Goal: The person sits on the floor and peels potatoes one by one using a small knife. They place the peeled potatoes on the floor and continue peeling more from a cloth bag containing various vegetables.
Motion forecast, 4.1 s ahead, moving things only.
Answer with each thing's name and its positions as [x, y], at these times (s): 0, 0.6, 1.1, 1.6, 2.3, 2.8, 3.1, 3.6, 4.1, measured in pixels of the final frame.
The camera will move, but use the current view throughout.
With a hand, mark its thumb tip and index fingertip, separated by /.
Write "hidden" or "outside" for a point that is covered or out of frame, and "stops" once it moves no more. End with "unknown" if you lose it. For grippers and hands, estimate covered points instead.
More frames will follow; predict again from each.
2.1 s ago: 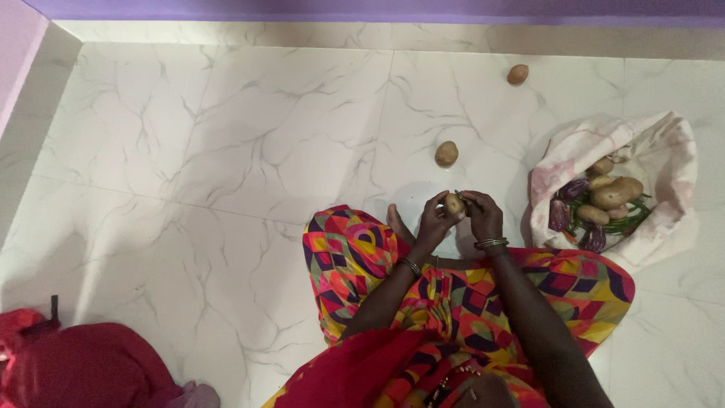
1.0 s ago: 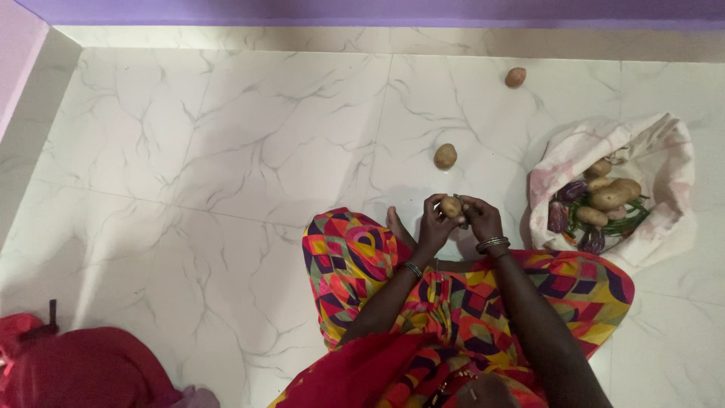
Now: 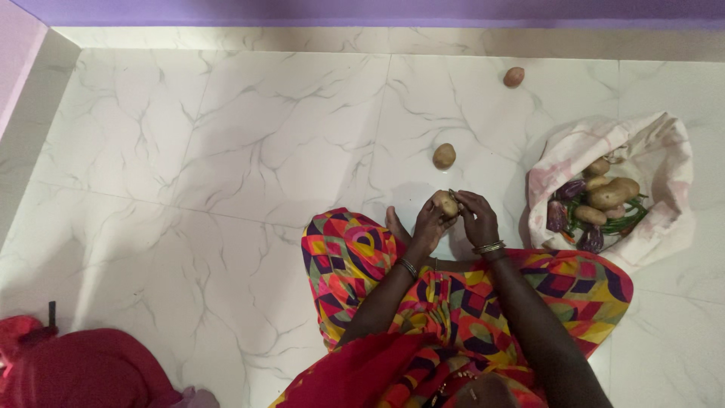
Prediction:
left hand: [437, 200]/[443, 193] [442, 203]/[447, 196] [449, 210]/[451, 199] [445, 206]/[446, 197] [450, 208]/[452, 192] [423, 196]/[445, 196] [430, 199]/[446, 196] [432, 199]/[445, 196] [418, 197]/[438, 194]

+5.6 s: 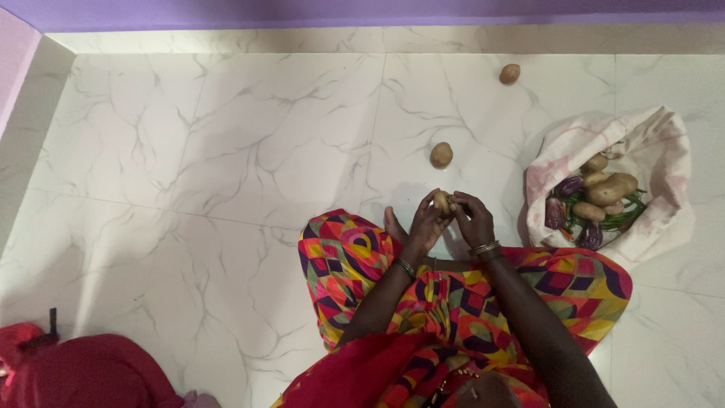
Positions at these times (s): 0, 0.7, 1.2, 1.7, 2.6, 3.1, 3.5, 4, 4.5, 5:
small round potato: [443, 202] [443, 202] [451, 211] [438, 206] [430, 204] [439, 210] [431, 203] [428, 204] [436, 213] [430, 203]
small knife: [452, 201] [452, 198] [453, 195] [452, 201] [441, 207] [449, 202] [434, 211] [434, 209] [441, 203] [430, 211]
left hand: [437, 204]/[437, 191] [422, 198]/[436, 192] [436, 203]/[447, 195] [421, 196]/[433, 192] [417, 194]/[436, 198] [427, 196]/[446, 196] [419, 195]/[440, 199] [406, 198]/[435, 202] [418, 197]/[441, 198] [417, 196]/[431, 195]
right hand: [453, 207]/[455, 198] [457, 203]/[454, 195] [462, 201]/[458, 194] [457, 203]/[452, 196] [448, 209]/[443, 202] [456, 206]/[450, 197] [445, 217]/[435, 208] [443, 216]/[433, 208] [451, 211]/[441, 202] [435, 223]/[429, 212]

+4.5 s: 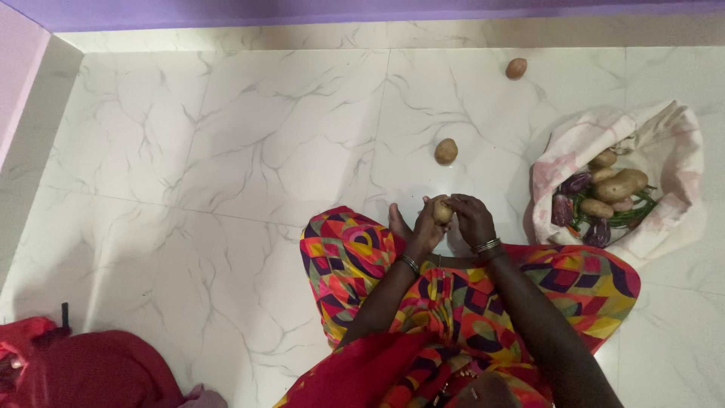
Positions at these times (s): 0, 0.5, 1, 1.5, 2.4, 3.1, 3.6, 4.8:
left hand: [425, 195]/[448, 196] [423, 193]/[437, 193] [436, 199]/[439, 195] [440, 199]/[445, 189] [433, 197]/[453, 199] [440, 200]/[449, 196] [431, 196]/[445, 195] [441, 200]/[447, 196]
right hand: [457, 209]/[447, 200] [441, 221]/[434, 210] [460, 204]/[455, 197] [461, 202]/[458, 195] [464, 200]/[460, 193] [463, 199]/[460, 192] [466, 200]/[462, 193] [459, 203]/[460, 197]

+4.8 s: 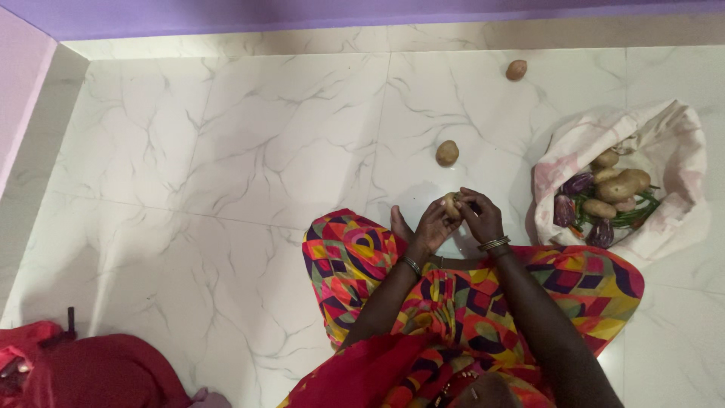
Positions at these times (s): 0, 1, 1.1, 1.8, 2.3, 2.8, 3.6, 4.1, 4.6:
small round potato: [452, 205] [458, 209] [456, 209] [426, 182] [423, 152] stops
large oblong potato: [624, 186] [624, 186] [624, 186] [624, 186] [624, 186] [624, 186] [625, 174] [623, 169] [644, 151]
small knife: [460, 197] [464, 195] [463, 194] [449, 217] [451, 214] [491, 182] hidden hidden hidden
left hand: [442, 201]/[448, 198] [443, 201]/[452, 201] [443, 200]/[452, 199] [416, 175]/[425, 173] [427, 156]/[416, 140] [435, 164]/[421, 146] [399, 399]/[478, 403] [418, 387]/[487, 376] [424, 399]/[492, 376]
right hand: [460, 204]/[461, 199] [469, 194]/[465, 194] [467, 197]/[464, 194] [452, 218]/[450, 215] [456, 216]/[452, 211] [499, 178]/[495, 176] [600, 184]/[635, 164] [595, 170]/[618, 163] [624, 145]/[661, 142]

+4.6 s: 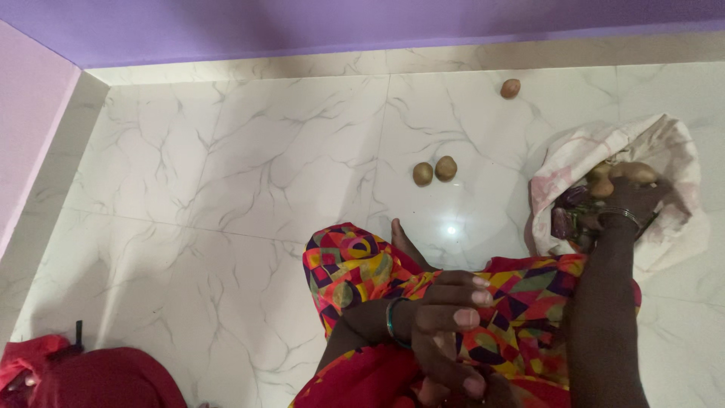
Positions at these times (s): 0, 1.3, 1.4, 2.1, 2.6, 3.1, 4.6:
large oblong potato: [633, 173] [449, 224] [451, 225] [447, 221] [458, 229] [460, 230] [459, 239]
left hand: [419, 406]/[482, 382] [444, 220]/[444, 215] [444, 222]/[446, 217] [437, 217]/[443, 214] [457, 231]/[455, 221] [455, 231]/[453, 221] [449, 228]/[462, 230]
right hand: [615, 167]/[651, 165] [467, 230]/[458, 218] [468, 228]/[461, 217] [463, 228]/[460, 220] [470, 220]/[472, 212] [472, 221]/[469, 213] [469, 224]/[467, 218]

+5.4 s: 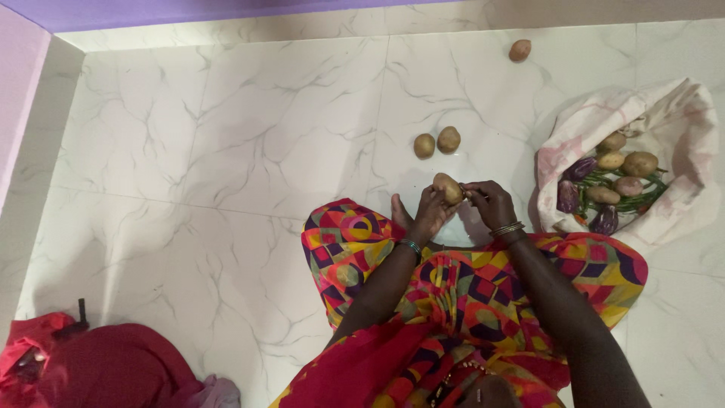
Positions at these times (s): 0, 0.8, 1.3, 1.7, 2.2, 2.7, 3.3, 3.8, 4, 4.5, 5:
large oblong potato: [449, 189] [462, 196] [441, 186] [455, 197] [462, 195] [457, 191] [454, 197] [447, 191] [445, 190] [451, 196] [445, 189]
small knife: [466, 192] [473, 189] [461, 187] [460, 189] [473, 186] [470, 185] [464, 182] [455, 181] [454, 189] [465, 182] [449, 193]
left hand: [442, 186]/[440, 184] [465, 204]/[454, 183] [436, 180]/[444, 181] [460, 196]/[451, 187] [455, 201]/[455, 178] [443, 189]/[449, 179] [441, 183]/[462, 202] [431, 179]/[456, 198] [429, 179]/[454, 198] [437, 183]/[457, 203] [432, 180]/[456, 193]
right hand: [469, 193]/[465, 185] [476, 190]/[471, 184] [469, 195]/[463, 186] [471, 196]/[465, 189] [477, 188]/[472, 184] [476, 188]/[471, 180] [474, 190]/[467, 182] [467, 201]/[456, 184] [462, 199]/[456, 191] [471, 190]/[468, 181] [462, 203]/[452, 196]

